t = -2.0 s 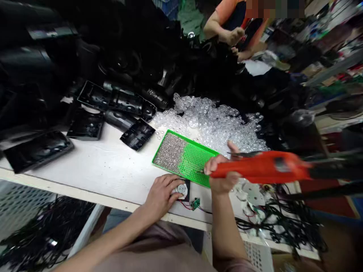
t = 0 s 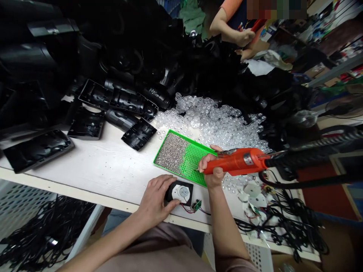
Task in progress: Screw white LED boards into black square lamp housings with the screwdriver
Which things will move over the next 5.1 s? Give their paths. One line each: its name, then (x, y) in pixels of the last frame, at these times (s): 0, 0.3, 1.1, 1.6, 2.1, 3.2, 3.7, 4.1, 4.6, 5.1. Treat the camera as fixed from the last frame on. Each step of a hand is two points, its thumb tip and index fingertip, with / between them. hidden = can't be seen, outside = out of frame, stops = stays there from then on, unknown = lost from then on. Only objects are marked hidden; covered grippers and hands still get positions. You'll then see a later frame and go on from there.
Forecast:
orange electric screwdriver: (235, 162) (235, 164) (274, 195) (274, 207) (243, 188) hidden (241, 162) (235, 165) (246, 202) (234, 219)
left hand: (179, 199)/(177, 180) (175, 198)/(176, 181) (180, 201)/(182, 198) (177, 210)/(183, 206) (176, 206)/(175, 200) (170, 203)/(176, 200) stops
right hand: (217, 168)/(212, 149) (215, 170)/(209, 150) (254, 230)/(213, 169) (249, 256)/(208, 183) (217, 216)/(201, 169) unknown

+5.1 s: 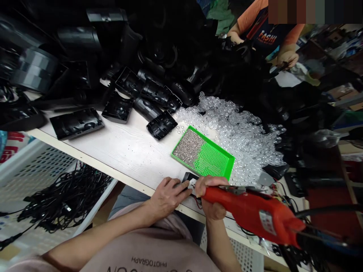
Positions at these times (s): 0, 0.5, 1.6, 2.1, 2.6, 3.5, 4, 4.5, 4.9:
orange electric screwdriver: (252, 212) (249, 204) (244, 99) stops
white LED board with cable: (193, 185) (193, 185) (238, 201) (201, 182) (132, 185) (61, 197) hidden hidden hidden
left hand: (183, 192)/(190, 190) (183, 192)/(191, 190) (198, 207)/(203, 179) (227, 202)/(223, 196) (119, 168)/(137, 173) (18, 192)/(36, 171) unknown
right hand: (220, 207)/(209, 184) (224, 204)/(209, 181) (245, 200)/(238, 192) (267, 232)/(259, 219) outside/(225, 271) (123, 222)/(113, 213) (233, 157)/(231, 158) (249, 161)/(247, 159) (211, 194)/(208, 191)

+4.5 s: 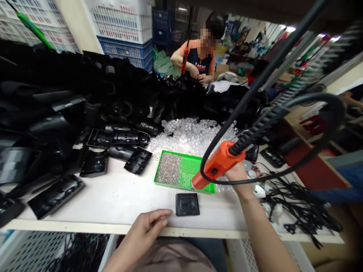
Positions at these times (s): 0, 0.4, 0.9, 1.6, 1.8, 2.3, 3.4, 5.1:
black square lamp housing: (187, 204) (187, 204) (187, 204) (187, 212) (187, 211) (186, 211) (197, 207) (203, 212)
clear plastic lens: hidden (195, 210) (190, 212) (193, 215) (192, 214) (189, 210) (203, 207) (202, 212)
left hand: (167, 220)/(172, 215) (194, 213)/(195, 210) (189, 218)/(187, 233) (183, 224)/(186, 201) (184, 223)/(186, 201) (181, 218)/(185, 197) (189, 216)/(200, 201) (300, 228)/(291, 203)
right hand: (214, 161)/(215, 160) (197, 206)/(197, 204) (197, 225)/(190, 217) (204, 221)/(197, 219) (201, 219)/(195, 216) (188, 220)/(189, 210) (342, 201)/(342, 194) unknown

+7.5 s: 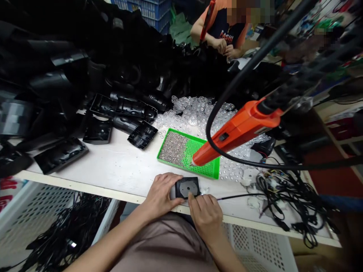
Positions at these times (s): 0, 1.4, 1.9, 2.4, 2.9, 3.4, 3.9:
orange electric screwdriver: (235, 132) (235, 132) (235, 132) (235, 132) (235, 132) (235, 132) (223, 114)
left hand: (182, 200)/(184, 178) (184, 185)/(183, 176) (183, 185)/(183, 177) (182, 185)/(184, 176) (180, 184)/(184, 176) (177, 183)/(181, 170) (191, 190)/(190, 181)
right hand: (192, 197)/(190, 197) (210, 199)/(206, 190) (213, 198)/(203, 192) (192, 192)/(195, 186) (189, 193)/(190, 188) (196, 191)/(195, 181) (190, 140)/(195, 127)

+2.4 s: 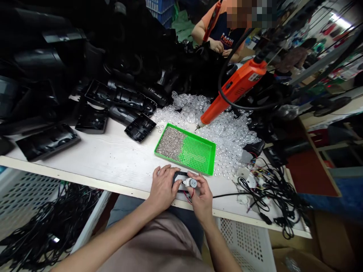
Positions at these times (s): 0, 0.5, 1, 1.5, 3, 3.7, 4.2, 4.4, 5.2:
orange electric screwdriver: (234, 90) (234, 90) (234, 90) (222, 112) (284, 156) (242, 173) (255, 196) (271, 166) (260, 153)
left hand: (177, 179)/(180, 171) (176, 178)/(180, 170) (173, 177)/(178, 165) (186, 185)/(186, 175) (185, 179)/(187, 172) stops
right hand: (187, 186)/(191, 180) (185, 186)/(186, 182) (192, 185)/(191, 175) (193, 132)/(198, 121) (264, 157)/(244, 131) (231, 178)/(209, 153) (235, 186)/(209, 162) (258, 164)/(242, 139) (251, 154)/(232, 135)

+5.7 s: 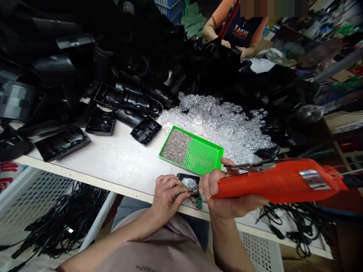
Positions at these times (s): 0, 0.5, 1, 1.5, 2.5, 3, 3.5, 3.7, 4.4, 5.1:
orange electric screwdriver: (275, 182) (290, 205) (253, 186) (260, 175) (272, 156) (238, 177) (252, 173) (258, 171) (267, 191) (276, 205)
left hand: (188, 192)/(191, 190) (190, 198)/(190, 186) (185, 187)/(187, 174) (183, 186)/(187, 173) (185, 186)/(188, 173) (186, 188)/(188, 172) (186, 189)/(187, 172) (186, 189)/(186, 171) (183, 192)/(183, 192) (184, 195)/(182, 176)
right hand: (270, 203)/(225, 162) (284, 228)/(229, 173) (242, 200)/(219, 168) unknown

